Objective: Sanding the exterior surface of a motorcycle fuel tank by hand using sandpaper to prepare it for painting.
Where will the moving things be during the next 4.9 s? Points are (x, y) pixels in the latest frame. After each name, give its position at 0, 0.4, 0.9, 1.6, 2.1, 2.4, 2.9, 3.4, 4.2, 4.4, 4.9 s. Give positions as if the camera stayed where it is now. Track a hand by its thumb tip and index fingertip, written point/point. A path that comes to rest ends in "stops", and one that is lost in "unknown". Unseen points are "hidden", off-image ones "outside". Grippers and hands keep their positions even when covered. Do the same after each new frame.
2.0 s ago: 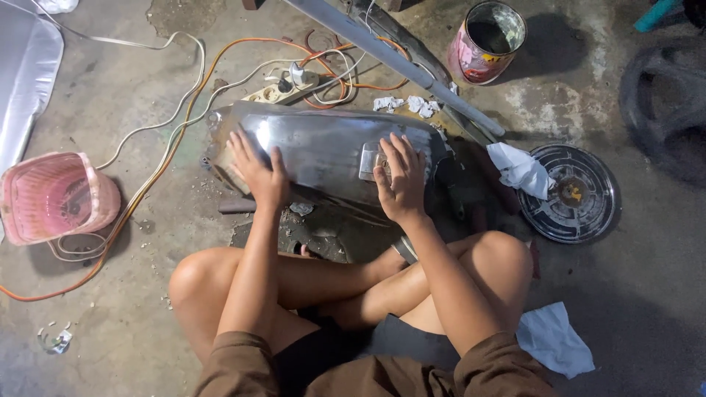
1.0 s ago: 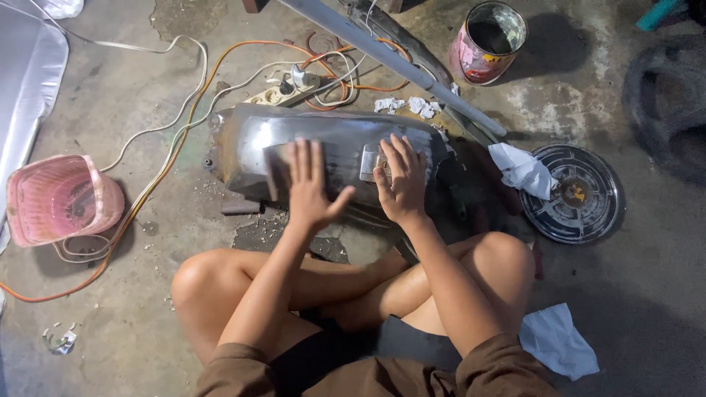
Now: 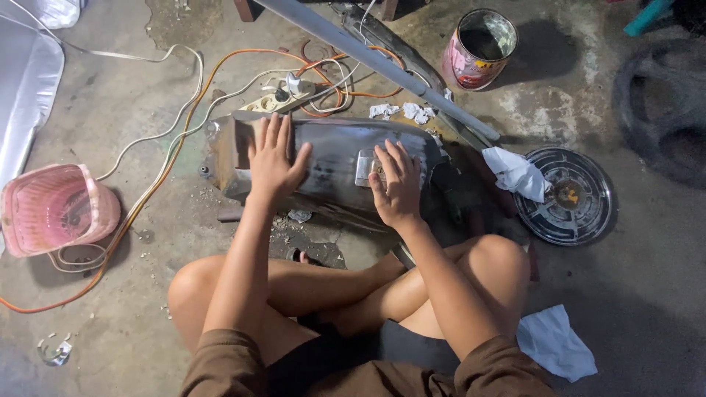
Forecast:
brown sandpaper sheet: (258, 142) (264, 131) (235, 137) (259, 150) (246, 179) (236, 165) (226, 165) (227, 162) (237, 170) (235, 168) (245, 175)
left hand: (311, 149)/(289, 118) (308, 135)/(298, 110) (278, 127)/(261, 109) (315, 167)/(293, 127) (296, 166)/(252, 148) (280, 153)/(243, 134) (258, 139)/(231, 133) (257, 134)/(228, 134) (276, 149)/(236, 140) (267, 149)/(236, 138) (297, 161)/(251, 141)

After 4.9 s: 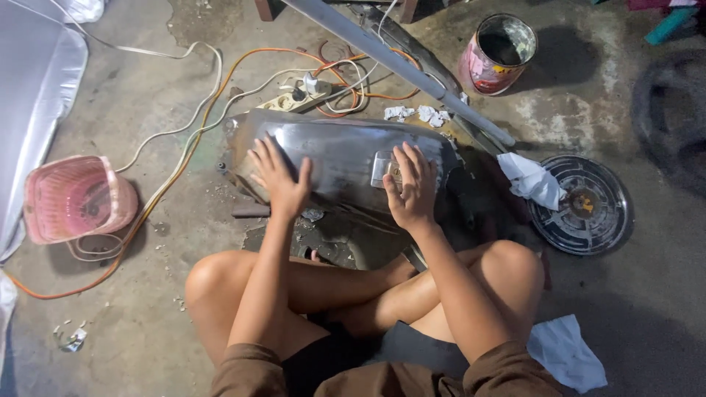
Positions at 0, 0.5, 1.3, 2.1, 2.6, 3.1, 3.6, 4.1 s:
brown sandpaper sheet: (259, 170) (291, 183) (296, 178) (269, 170) (259, 174) (269, 172) (283, 176) (291, 176)
left hand: (311, 158)/(267, 137) (353, 189)/(304, 155) (360, 195)/(320, 152) (327, 174)/(285, 141) (312, 170)/(270, 145) (324, 174)/(285, 144) (346, 186)/(309, 149) (348, 188)/(316, 151)

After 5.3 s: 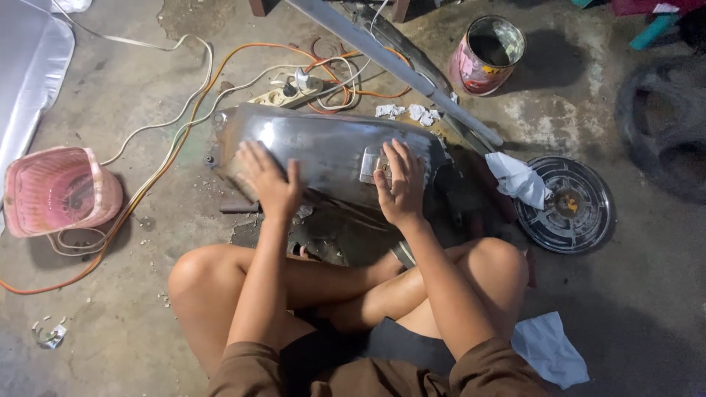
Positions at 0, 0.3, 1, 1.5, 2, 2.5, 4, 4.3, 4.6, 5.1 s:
brown sandpaper sheet: (245, 169) (308, 182) (284, 167) (294, 173) (292, 178) (304, 176) (313, 168) (310, 159) stops
metal motorcycle fuel tank: (330, 160) (332, 161) (332, 159) (332, 158) (332, 158) (332, 157) (326, 171) stops
left hand: (299, 161)/(254, 139) (367, 206)/(333, 161) (340, 180)/(310, 139) (351, 186)/(319, 147) (355, 191)/(316, 154) (364, 199)/(331, 154) (374, 195)/(341, 142) (371, 173)/(341, 135) stops
right hand: (375, 171)/(383, 143) (376, 170)/(383, 143) (377, 170)/(384, 143) (378, 169)/(384, 142) (376, 170)/(384, 142) (376, 168)/(384, 141) (361, 160)/(385, 133) stops

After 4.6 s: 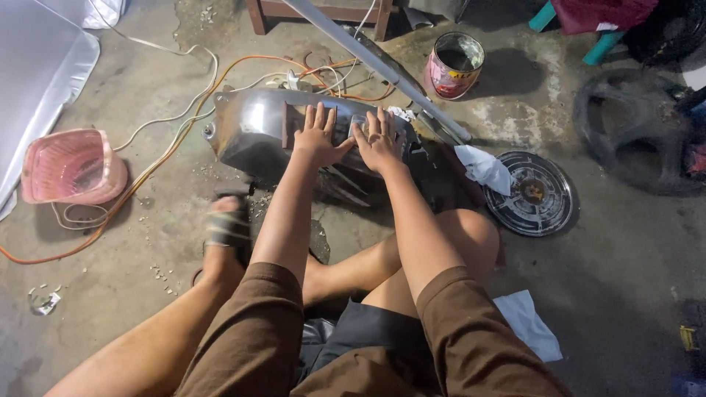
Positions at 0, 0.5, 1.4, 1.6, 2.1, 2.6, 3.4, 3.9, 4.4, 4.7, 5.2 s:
brown sandpaper sheet: (303, 126) (303, 125) (294, 131) (293, 129) (292, 114) (270, 102) (304, 105) (252, 97) (258, 101) (259, 108) (264, 117)
left hand: (355, 141)/(331, 112) (354, 142)/(331, 112) (344, 142)/(320, 114) (341, 141)/(319, 113) (338, 129)/(322, 103) (317, 106)/(300, 91) (344, 125)/(334, 97) (292, 99)/(286, 95) (301, 97)/(292, 105) (309, 110)/(292, 115) (311, 122)/(294, 100)
right hand: (353, 123)/(368, 113) (352, 126)/(366, 117) (345, 128)/(362, 114) (344, 126)/(360, 113) (342, 126)/(361, 114) (354, 100)/(365, 93) (365, 91)/(367, 87) (344, 105)/(363, 118) (344, 108)/(364, 118) (345, 109)/(365, 118) (354, 99)/(368, 120)

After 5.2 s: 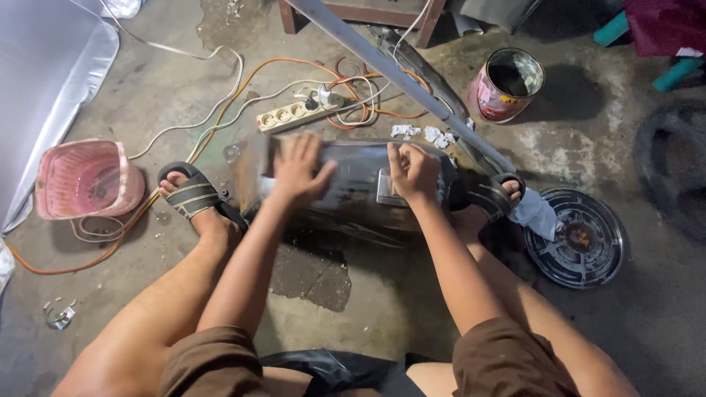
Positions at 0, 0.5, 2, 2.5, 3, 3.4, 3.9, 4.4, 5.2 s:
brown sandpaper sheet: (286, 157) (276, 165) (269, 166) (291, 168) (266, 171) (314, 168) (305, 161) (315, 161) (294, 167)
left hand: (338, 166)/(320, 135) (329, 174)/(302, 139) (321, 170)/(291, 139) (342, 181)/(322, 144) (319, 172)/(287, 141) (367, 191)/(346, 149) (360, 184)/(339, 139) (368, 186)/(347, 142) (358, 182)/(322, 140)
right hand: (389, 145)/(402, 168) (392, 144)/(403, 168) (392, 146)/(401, 167) (398, 144)/(402, 167) (400, 144)/(401, 164) (410, 140)/(401, 164) (413, 138)/(400, 162) (409, 138)/(401, 163) (402, 138)/(400, 163)

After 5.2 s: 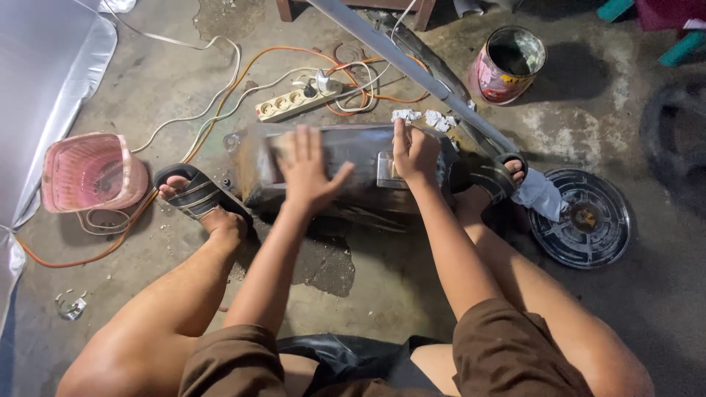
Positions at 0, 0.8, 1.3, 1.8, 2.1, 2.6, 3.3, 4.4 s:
brown sandpaper sheet: (290, 156) (248, 169) (292, 140) (243, 163) (245, 174) (250, 175) (249, 155) (278, 155)
left hand: (354, 168)/(317, 127) (274, 153)/(245, 143) (350, 161)/(325, 120) (262, 142)/(250, 134) (268, 157)/(247, 147) (285, 167)/(256, 143) (289, 156)/(275, 126) (335, 181)/(317, 139)

